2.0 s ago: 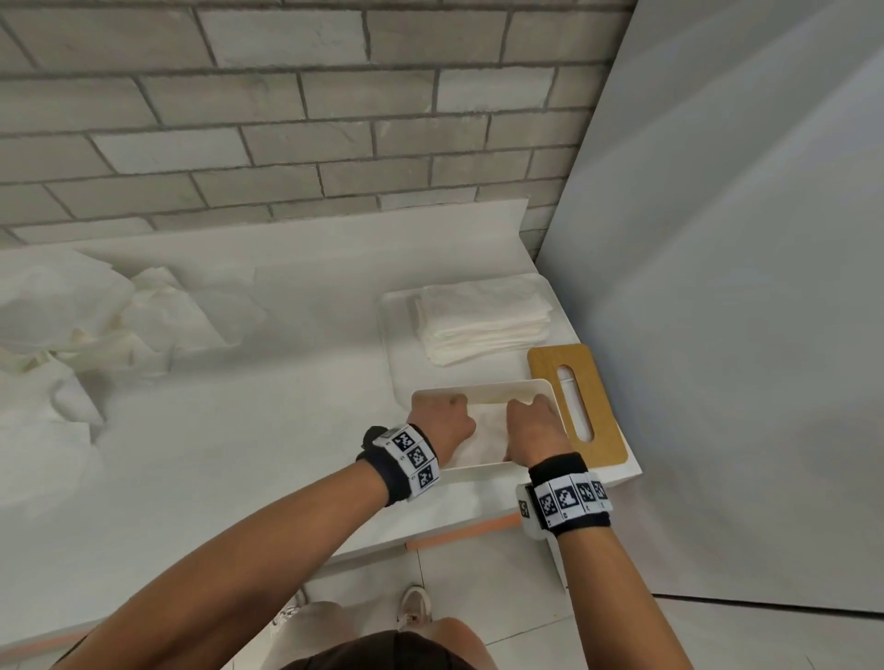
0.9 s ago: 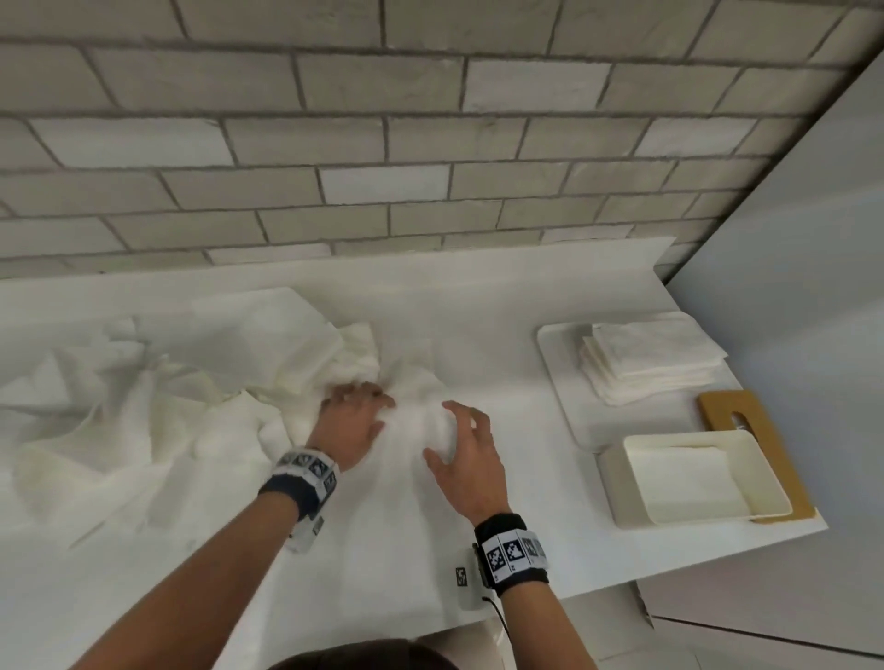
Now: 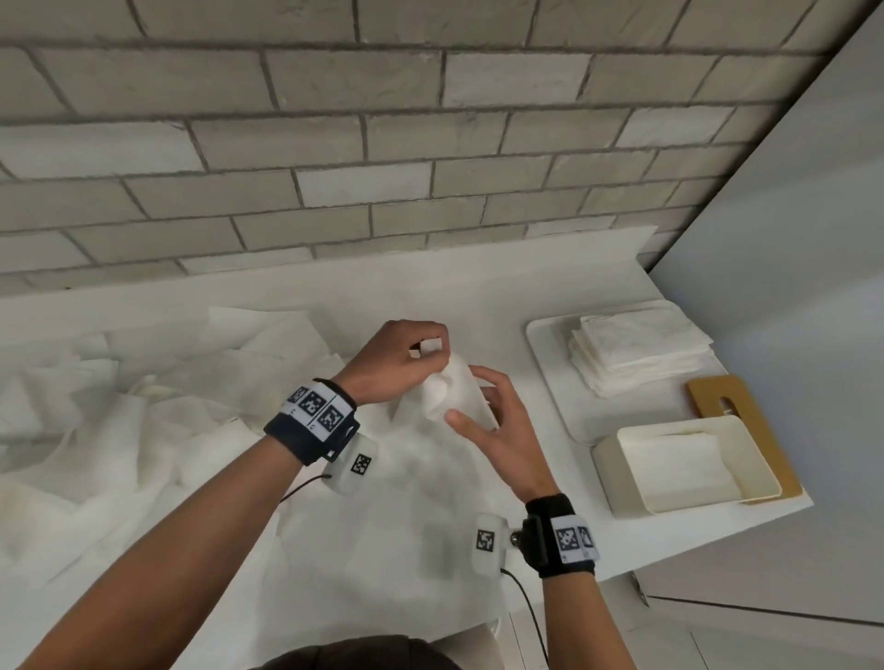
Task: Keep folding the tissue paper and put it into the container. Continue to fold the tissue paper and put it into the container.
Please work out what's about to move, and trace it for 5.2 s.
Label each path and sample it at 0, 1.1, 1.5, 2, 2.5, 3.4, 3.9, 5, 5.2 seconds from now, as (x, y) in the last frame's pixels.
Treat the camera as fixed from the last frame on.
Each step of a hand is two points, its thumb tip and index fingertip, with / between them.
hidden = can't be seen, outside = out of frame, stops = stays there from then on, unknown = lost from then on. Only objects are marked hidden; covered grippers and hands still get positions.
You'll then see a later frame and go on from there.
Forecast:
white tissue sheet: (453, 390) (690, 461) (815, 513) hidden hidden hidden hidden hidden hidden
white tissue sheet: hidden (535, 404) (838, 438) (720, 466) (686, 478) (686, 478) (686, 478) hidden hidden
white tissue sheet: hidden hidden hidden hidden hidden (456, 383) (465, 433) (713, 483) (876, 545)
white tissue sheet: hidden hidden hidden hidden hidden (403, 331) (364, 423) (605, 455) (611, 464)
left hand: (439, 359)/(436, 370) (525, 392)/(520, 377) (789, 414)/(763, 413) (660, 452)/(636, 452) (469, 420)/(470, 402) (404, 299)/(390, 301) (349, 391)/(332, 373) (598, 416)/(593, 417) (601, 418)/(600, 426)
right hand: (450, 414)/(473, 370) (712, 461)/(720, 445) (808, 428)/(801, 384) (744, 437)/(764, 422) (699, 437)/(712, 430) (445, 371)/(462, 354) (487, 414)/(496, 426) (715, 465)/(734, 437) (702, 432)/(709, 416)

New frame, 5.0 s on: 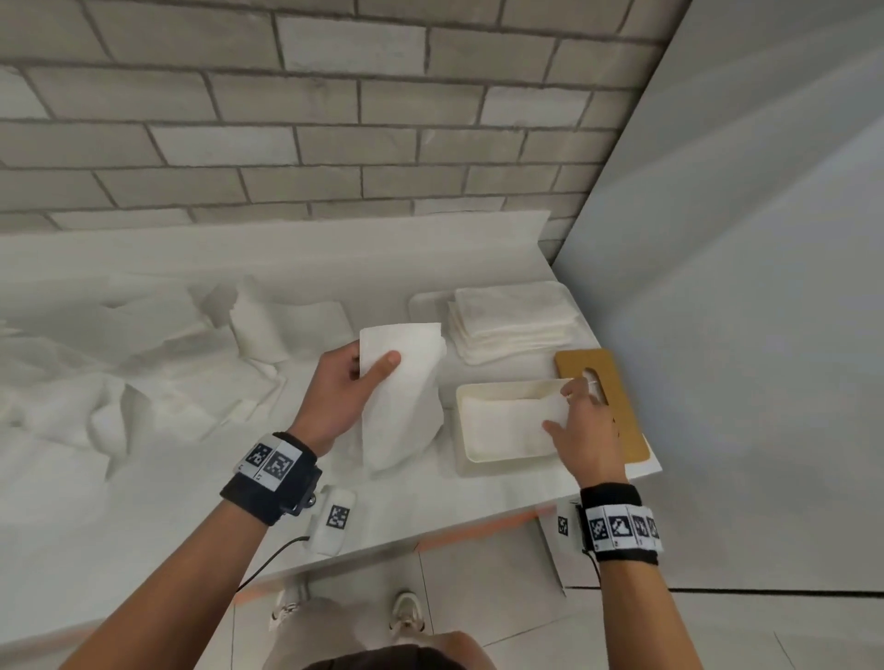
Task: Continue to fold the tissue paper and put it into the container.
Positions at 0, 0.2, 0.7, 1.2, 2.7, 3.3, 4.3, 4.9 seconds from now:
white tissue sheet: (514, 426) (532, 432) (532, 432) (532, 432) hidden hidden hidden hidden
white tissue sheet: (401, 391) (405, 399) (368, 396) (488, 376) (456, 401) (534, 414) stops
white tissue sheet: (315, 327) (315, 327) (315, 327) (315, 327) (315, 327) (315, 327) (320, 326) (341, 308)
left hand: (392, 353)/(395, 357) (394, 354)/(401, 365) (372, 375)/(354, 333) (421, 379)/(421, 379) (437, 427)/(418, 345) (488, 409)/(472, 405) (321, 349)/(302, 325) (310, 278)/(318, 303)
right hand: (548, 422)/(565, 394) (479, 365)/(491, 353) (374, 363)/(383, 361) (552, 361)/(572, 349) (502, 372)/(526, 344) (585, 416)/(592, 407) (473, 368)/(482, 351) (353, 317)/(386, 290)

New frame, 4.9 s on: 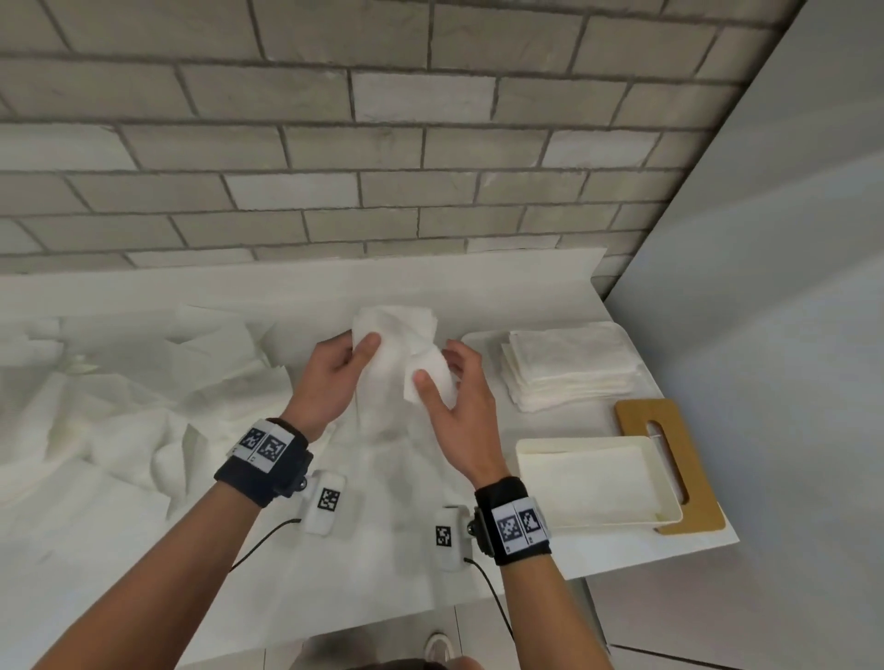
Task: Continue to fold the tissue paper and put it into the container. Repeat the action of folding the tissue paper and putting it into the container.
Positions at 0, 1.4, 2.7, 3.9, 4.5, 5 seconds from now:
white tissue sheet: (401, 356) (399, 481) (590, 488) (612, 483) (612, 483) hidden
white tissue sheet: hidden (395, 378) (395, 378) (384, 372) (525, 450) (596, 498)
white tissue sheet: hidden hidden (369, 435) (369, 435) (413, 487) (470, 478)
left hand: (376, 333)/(381, 355) (368, 480)/(348, 461) (549, 483)/(540, 447) (313, 447)/(310, 436) (373, 485)/(400, 484) (463, 443)/(487, 436)
right hand: (418, 373)/(450, 343) (453, 496)/(461, 489) (644, 489)/(630, 479) (420, 381)/(410, 368) (538, 453)/(523, 418) (615, 493)/(604, 487)

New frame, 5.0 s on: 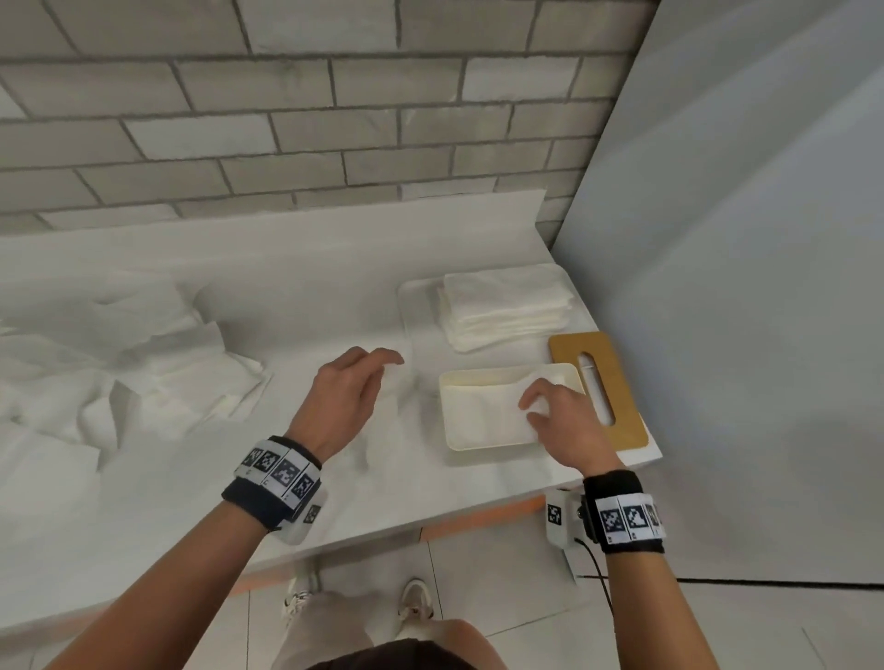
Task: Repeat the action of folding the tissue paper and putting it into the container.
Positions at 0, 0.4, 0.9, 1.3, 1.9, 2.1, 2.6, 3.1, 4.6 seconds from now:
white tissue sheet: (500, 412) (515, 426) (515, 426) hidden hidden hidden hidden hidden hidden
white tissue sheet: (388, 407) (471, 347) (518, 385) (513, 409) (538, 418) stops
white tissue sheet: hidden hidden hidden (188, 365) (193, 368) (195, 358) (128, 364) (138, 321) (216, 356)
left hand: (376, 372)/(398, 363) (444, 350)/(482, 352) (471, 380)/(483, 367) (486, 422)/(477, 397) (202, 338)/(169, 331) (189, 375)/(172, 333) (140, 400)/(148, 385) (120, 326)/(155, 327) (175, 302)/(199, 330)
right hand: (536, 415)/(525, 411) (529, 401)/(533, 353) (559, 384)/(583, 363) (536, 397)/(558, 379) (329, 376)/(339, 371) (262, 364)/(272, 370) (152, 367)/(193, 338) (174, 306)/(176, 273) (231, 330)/(247, 341)

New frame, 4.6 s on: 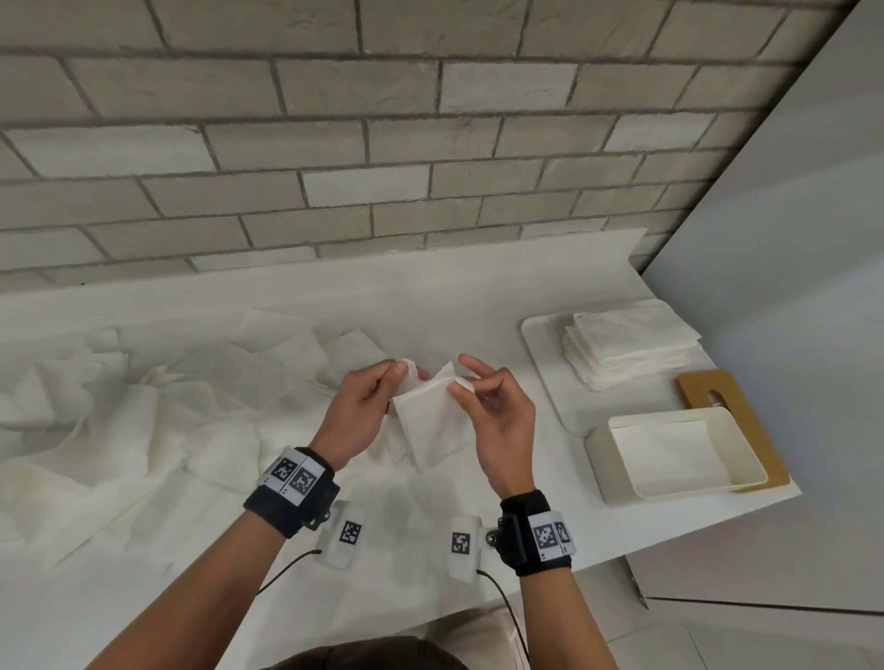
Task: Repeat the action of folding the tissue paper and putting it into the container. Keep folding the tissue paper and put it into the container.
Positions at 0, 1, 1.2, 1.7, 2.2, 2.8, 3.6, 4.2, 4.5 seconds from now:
white tissue sheet: (434, 413) (628, 380) (684, 416) (650, 451) (666, 456) (666, 456) (666, 456) hidden hidden
white tissue sheet: hidden (496, 426) (496, 426) (496, 426) (466, 416) (467, 423) (513, 503) (686, 458) (681, 456)
white tissue sheet: (352, 355) (352, 355) (352, 355) (352, 355) (352, 355) (352, 355) (409, 356) (559, 401) (628, 430)
left hand: (401, 363)/(416, 388) (642, 364)/(623, 352) (669, 393)/(648, 375) (643, 458)/(628, 446) (403, 416)/(453, 388) (457, 384)/(451, 409) (409, 354)/(400, 345) (558, 377)/(556, 376) (619, 409)/(614, 404)
right hand: (457, 389)/(473, 400) (665, 429)/(682, 386) (755, 438)/(774, 408) (696, 445)/(703, 439) (592, 426)/(589, 424) (488, 407)/(484, 405) (524, 484)/(523, 483) (661, 439)/(660, 417) (709, 458)/(698, 428)

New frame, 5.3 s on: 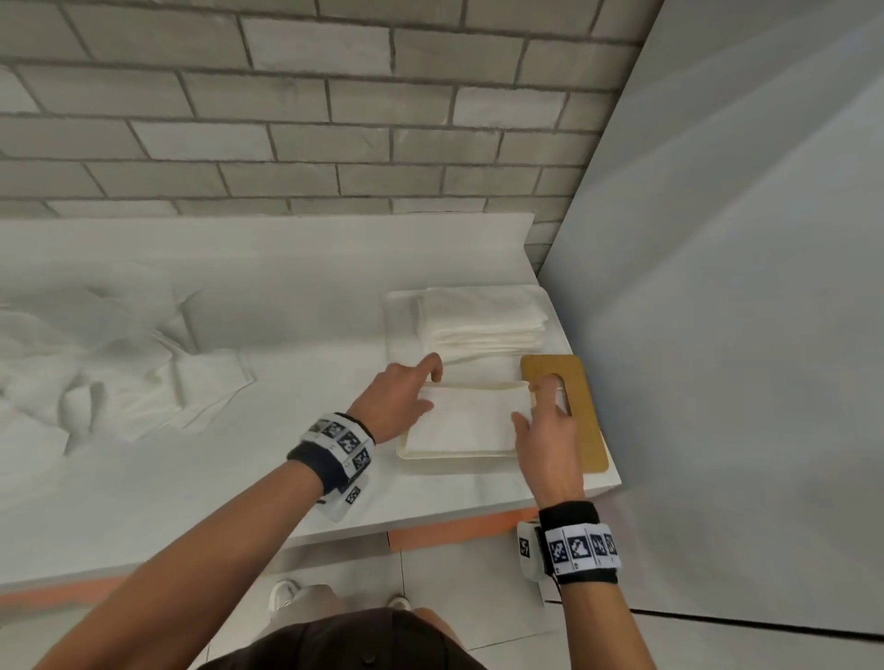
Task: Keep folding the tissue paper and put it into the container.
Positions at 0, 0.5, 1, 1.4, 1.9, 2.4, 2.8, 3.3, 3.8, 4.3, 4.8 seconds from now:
white tissue sheet: (470, 419) (417, 416) (417, 416) (417, 416) (417, 416) (417, 416) (417, 416) (417, 416) hidden hidden hidden
white tissue sheet: (210, 384) (227, 387) (199, 347) (159, 324) (126, 324) (190, 313) (280, 388) (369, 372) (455, 418) hidden hidden
white tissue sheet: hidden hidden hidden hidden (153, 387) (153, 387) (184, 416) (226, 362) (378, 372) (481, 404) (450, 419)
left hand: (429, 403)/(434, 382) (261, 390)/(231, 363) (198, 342)/(189, 357) (142, 284)/(150, 288) (110, 309)/(97, 297) (154, 302)/(163, 283) (155, 409)/(194, 387) (222, 346)/(225, 346) (378, 344)/(383, 349) (449, 399)/(441, 365) (397, 390)/(397, 378)
right hand: (522, 416)/(535, 391) (442, 398)/(442, 393) (248, 373)/(260, 364) (180, 329)/(210, 316) (275, 382)/(274, 380) (229, 340)/(245, 332) (313, 386)/(321, 367) (428, 368)/(448, 343) (490, 413)/(510, 380) (517, 384)/(528, 378) (505, 417)/(516, 389)

